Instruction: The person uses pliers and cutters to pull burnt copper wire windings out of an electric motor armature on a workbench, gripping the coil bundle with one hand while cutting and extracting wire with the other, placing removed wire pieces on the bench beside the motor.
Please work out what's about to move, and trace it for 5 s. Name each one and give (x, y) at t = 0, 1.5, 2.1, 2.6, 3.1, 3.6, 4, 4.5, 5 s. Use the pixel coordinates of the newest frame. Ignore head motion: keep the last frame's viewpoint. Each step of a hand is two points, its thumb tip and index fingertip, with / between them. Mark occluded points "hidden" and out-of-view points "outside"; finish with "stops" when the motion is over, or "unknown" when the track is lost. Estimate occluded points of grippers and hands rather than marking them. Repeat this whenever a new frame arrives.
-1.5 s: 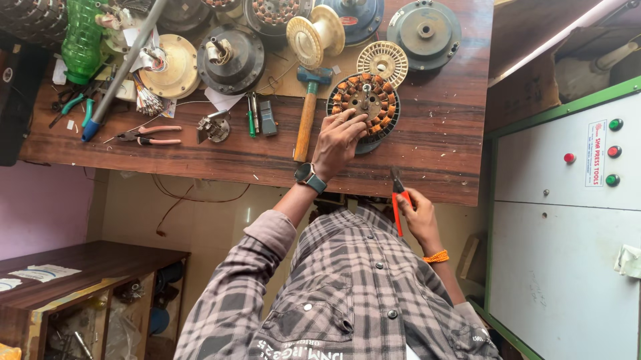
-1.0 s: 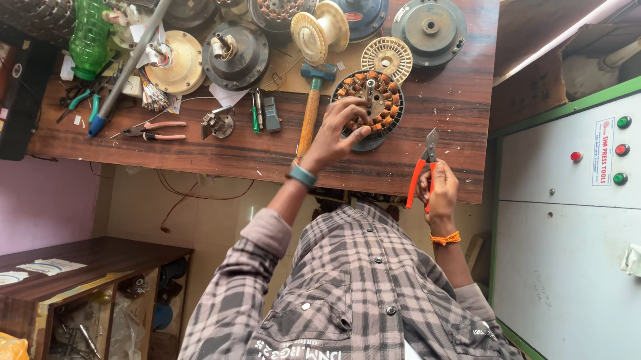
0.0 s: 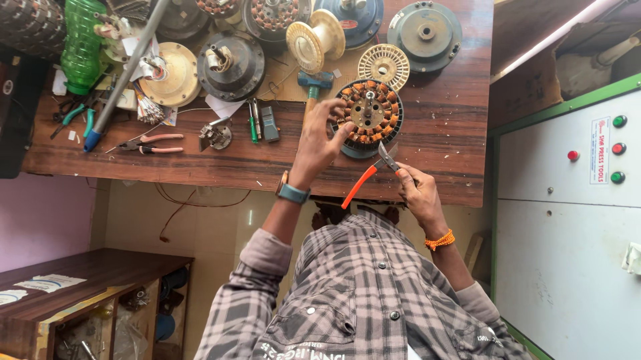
red-handled wire cutters: (386, 162) (388, 152) (378, 141) (382, 129) (388, 137) stops
copper-wound motor armature: (368, 112) (372, 112) (375, 100) (373, 91) (376, 84) stops
left hand: (354, 126)/(345, 105) (385, 100)/(402, 88) (381, 97)/(407, 76) (397, 83)/(405, 59) (372, 175)/(369, 179) (388, 173)/(374, 178) (374, 119)/(376, 101) (370, 122)/(380, 108) (366, 124)/(376, 111)
right hand: (401, 171)/(393, 162) (402, 154)/(396, 151) (390, 145)/(387, 138) (403, 130)/(395, 136) (407, 162)/(399, 139) (396, 148)/(375, 164) (390, 153)/(378, 166) (391, 152)/(371, 167) (391, 149)/(368, 153)

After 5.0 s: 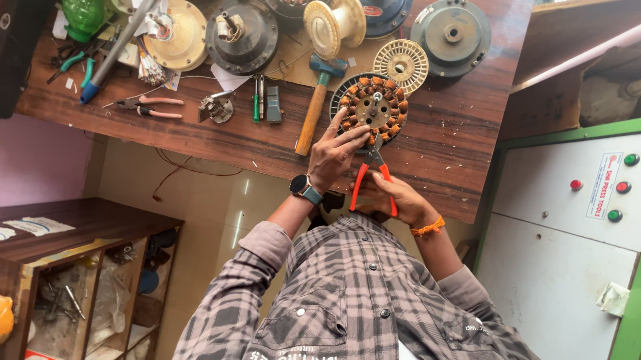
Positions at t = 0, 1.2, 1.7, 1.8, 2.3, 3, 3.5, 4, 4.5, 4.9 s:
red-handled wire cutters: (375, 158) (413, 179) (416, 164) (411, 166) (376, 170) (363, 160) (366, 159) (367, 156) stops
copper-wound motor armature: (375, 108) (372, 108) (367, 112) (367, 112) (367, 112) (367, 116) (365, 117) (366, 117) (368, 118) (367, 111)
left hand: (357, 145)/(369, 135) (359, 134)/(360, 126) (388, 191)/(392, 191) (387, 183)/(393, 207) (343, 155)/(341, 149) (389, 113)/(396, 89) (389, 107)/(401, 65) (385, 105)/(397, 92) (386, 103)/(401, 74) (375, 111)/(365, 77)
right hand: (377, 174)/(355, 172) (403, 188)/(399, 189) (426, 180)/(415, 168) (420, 175)/(411, 163) (389, 183)/(379, 177) (378, 168)/(371, 169) (376, 164)/(376, 158) (382, 168)/(385, 151) (386, 168)/(388, 144) (389, 163)/(385, 148)

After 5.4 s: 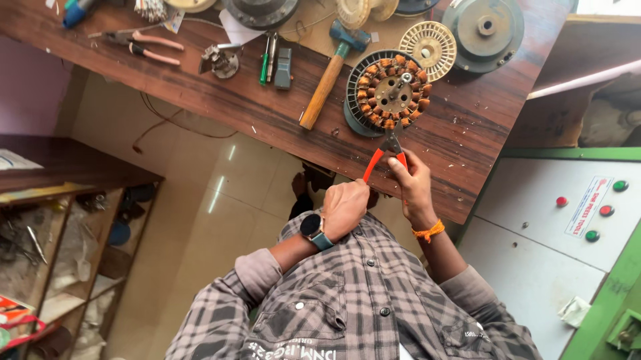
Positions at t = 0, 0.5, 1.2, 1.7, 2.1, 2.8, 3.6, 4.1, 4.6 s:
red-handled wire cutters: (390, 145) (389, 147) (385, 148) (387, 142) (386, 146) (394, 183) (408, 160) (394, 147) (395, 146)
left hand: (360, 194)/(357, 196) (364, 173)/(359, 176) (380, 127)/(386, 111) (373, 127)/(380, 121) (376, 131)/(385, 103) (375, 128)/(383, 124) (383, 165)/(374, 181) (384, 97)/(384, 59) (420, 96)/(428, 72)
right hand: (391, 159)/(389, 144) (380, 162)/(371, 168) (374, 163)/(358, 161) (387, 152)/(369, 151) (374, 151)/(377, 154) (400, 187)/(400, 176) (418, 169)/(407, 163) (404, 157)/(390, 157) (403, 156)/(400, 152)

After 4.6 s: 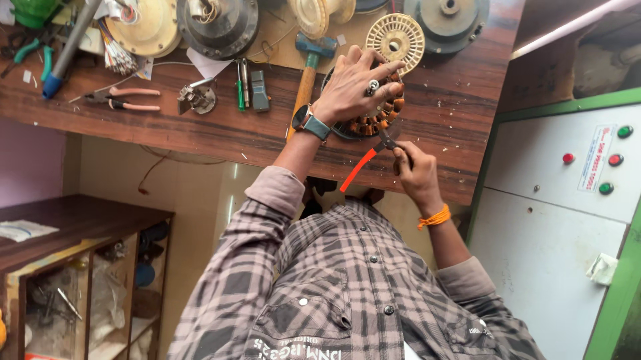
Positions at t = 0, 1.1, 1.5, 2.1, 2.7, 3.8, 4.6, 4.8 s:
red-handled wire cutters: (386, 143) (382, 136) (387, 137) (383, 139) (380, 141) (385, 134) (435, 131) (435, 113)
copper-wound motor armature: (370, 102) (370, 96) (369, 91) stops
left hand: (398, 91)/(401, 64) (394, 88)/(385, 46) (375, 197)/(371, 200) (376, 171)/(373, 162) (365, 123)/(362, 105) (368, 132)/(369, 109) (374, 129)/(380, 114) (367, 126)/(377, 119)
right hand: (396, 151)/(392, 148) (399, 142)/(400, 115) (395, 159)/(391, 136) (386, 163)/(378, 170) (382, 162)/(365, 168) (387, 149)/(393, 135) (418, 142)/(420, 120) (430, 136)/(437, 104)

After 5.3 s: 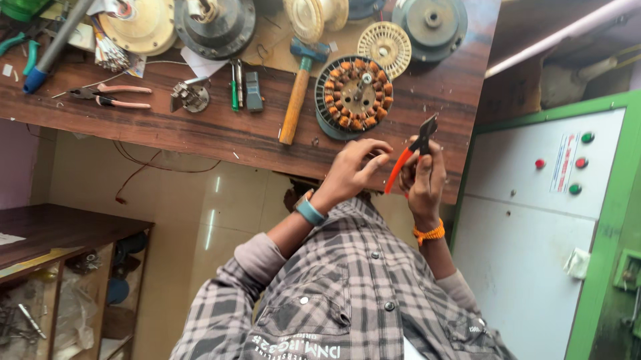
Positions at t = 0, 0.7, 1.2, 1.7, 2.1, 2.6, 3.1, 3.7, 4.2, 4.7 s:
red-handled wire cutters: (421, 143) (374, 153) (368, 140) (369, 148) (362, 149) (376, 139) (363, 148) (370, 139) (365, 132) (368, 126)
left hand: (382, 161)/(384, 154) (345, 135)/(342, 123) (374, 96)/(371, 61) (378, 94)/(382, 70) (379, 101)/(383, 71) (374, 92)/(388, 78) (386, 99)/(378, 39) (374, 112)/(358, 59) (370, 103)/(348, 56) (353, 178)/(348, 184)
right hand: (426, 159)/(411, 147) (387, 165)/(379, 155) (382, 152)/(371, 149) (384, 155)/(374, 159) (367, 148)/(364, 150) (387, 146)/(387, 134) (375, 160)/(371, 158) (385, 148)/(386, 139) (380, 138)/(375, 124) (392, 151)/(384, 127)

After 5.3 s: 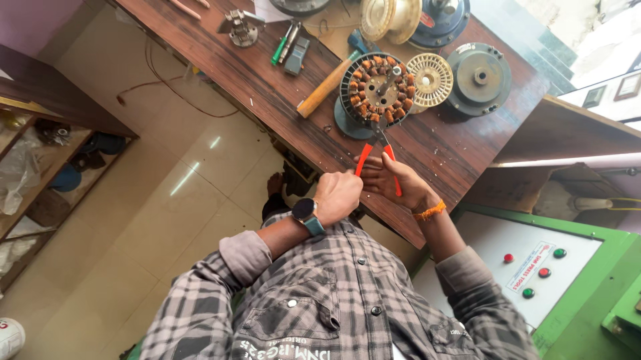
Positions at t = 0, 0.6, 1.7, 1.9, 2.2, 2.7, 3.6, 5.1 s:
red-handled wire cutters: (379, 137) (375, 130) (382, 120) (384, 119) (372, 133) (348, 175) (282, 98) (282, 98)
copper-wound motor armature: (382, 90) (382, 95) (381, 100) (380, 99) (378, 96) (377, 90) (374, 94) (372, 81)
left hand: (355, 189)/(350, 192) (415, 87)/(415, 40) (407, 90)/(408, 67) (407, 87)/(407, 66) (407, 86)/(405, 72) (326, 71)/(338, 64) (388, 96)/(389, 82) (253, 108)/(251, 100)
right hand: (385, 152)/(354, 160) (369, 163)/(355, 166) (365, 164)/(359, 162) (361, 159)/(353, 153) (354, 158)/(361, 144) (344, 199)/(355, 168) (347, 211)/(345, 205) (346, 100)/(361, 62)

